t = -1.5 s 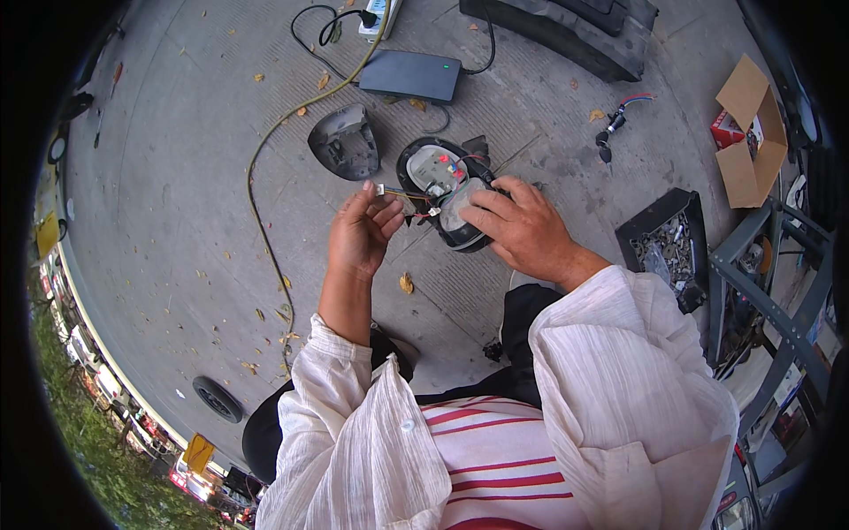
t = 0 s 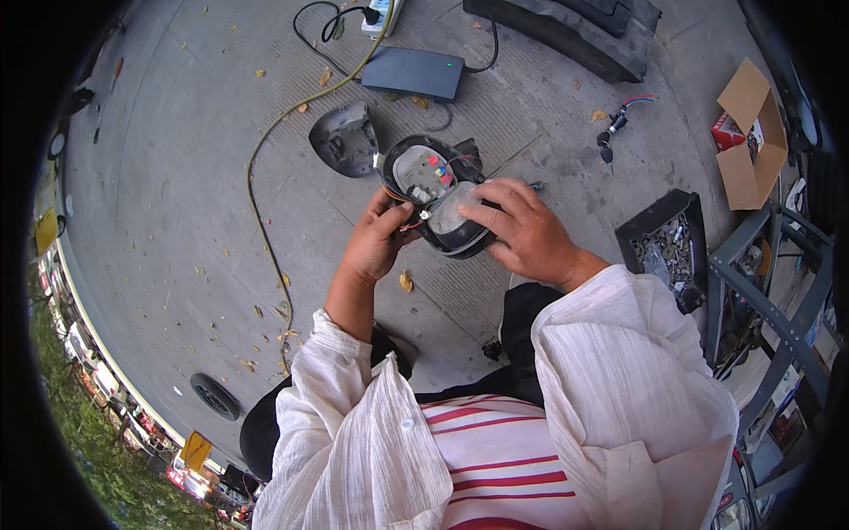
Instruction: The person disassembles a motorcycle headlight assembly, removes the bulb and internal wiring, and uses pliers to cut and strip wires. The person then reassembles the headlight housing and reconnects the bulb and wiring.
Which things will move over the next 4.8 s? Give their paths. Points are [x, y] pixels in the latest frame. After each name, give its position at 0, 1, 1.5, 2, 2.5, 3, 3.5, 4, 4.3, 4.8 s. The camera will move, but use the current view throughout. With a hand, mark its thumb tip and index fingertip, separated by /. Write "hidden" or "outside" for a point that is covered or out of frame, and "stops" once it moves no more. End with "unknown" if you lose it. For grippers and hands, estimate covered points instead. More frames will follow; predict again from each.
black headlight housing with wiring: [440, 196] [444, 181] [440, 191] [455, 169] [452, 173] [460, 214] [472, 240] [458, 192] [456, 194] [463, 200]
left hand: [407, 204]/[410, 183] [381, 212]/[404, 175] [425, 224]/[411, 196] [412, 204]/[401, 172] [389, 198]/[398, 190] [442, 221]/[435, 203] [448, 218]/[441, 213] [413, 196]/[413, 196] [418, 202]/[430, 196] [435, 214]/[444, 203]
right hand: [492, 242]/[467, 204] [494, 216]/[495, 160] [490, 221]/[477, 169] [510, 176]/[506, 145] [511, 175]/[505, 151] [474, 214]/[455, 187] [482, 220]/[469, 202] [466, 227]/[460, 207] [461, 237]/[456, 215] [482, 242]/[481, 220]

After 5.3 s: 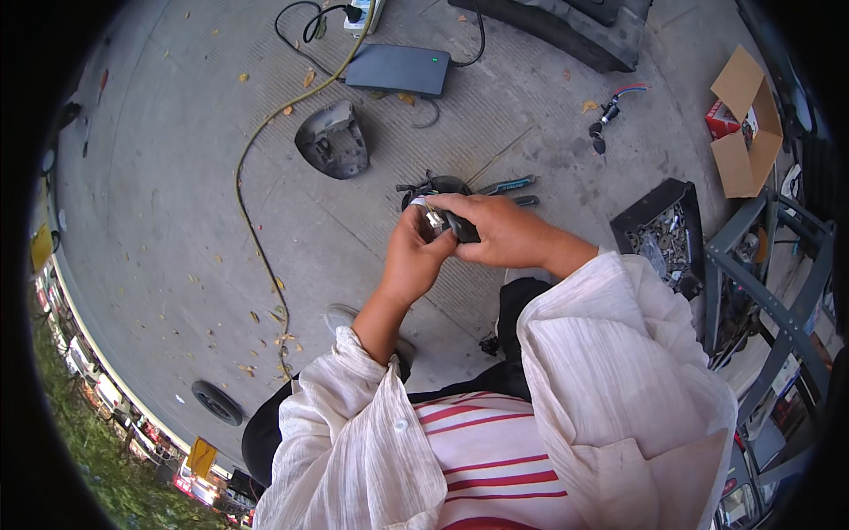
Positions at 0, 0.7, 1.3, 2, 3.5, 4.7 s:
black headlight housing with wiring: [442, 212] [431, 219] [429, 199] [436, 205] [450, 189] [460, 211]
left hand: [452, 231]/[444, 214] [465, 234]/[443, 227] [466, 251]/[457, 237] [456, 256]/[452, 220] [459, 252]/[468, 212] [404, 198]/[403, 186]
right hand: [455, 247]/[428, 197] [479, 209]/[457, 189] [475, 245]/[451, 185] [464, 225]/[463, 149] [486, 191]/[478, 160] [502, 204]/[465, 207]

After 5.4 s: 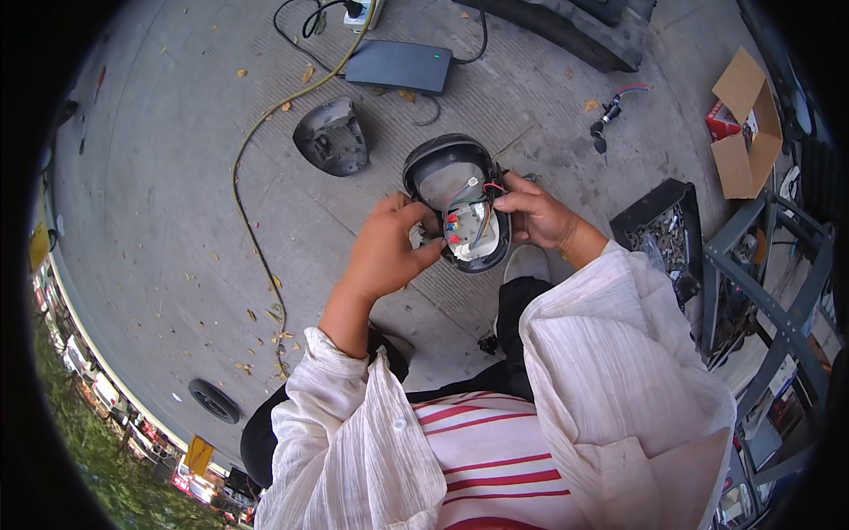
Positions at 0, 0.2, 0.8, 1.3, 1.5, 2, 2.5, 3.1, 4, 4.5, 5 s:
black headlight housing with wiring: [456, 203] [461, 199] [452, 200] [445, 194] [444, 204] [447, 208] [467, 236] [468, 189] [468, 219] [442, 182] [455, 185]
left hand: [435, 241]/[431, 228] [428, 223]/[421, 212] [433, 215]/[428, 196] [415, 208]/[420, 183] [417, 230]/[422, 192] [430, 242]/[406, 183] [436, 266]/[423, 235] [467, 265]/[440, 259] [421, 229]/[421, 207] [420, 212]/[399, 192] [431, 217]/[416, 192]
right hand: [498, 200]/[477, 170] [502, 198]/[482, 162] [494, 213]/[476, 165] [481, 220]/[461, 189] [486, 228]/[464, 192] [503, 210]/[482, 176] [485, 229]/[472, 182] [488, 184]/[502, 143] [486, 208]/[476, 158] [448, 268]/[437, 201] [456, 241]/[446, 201]

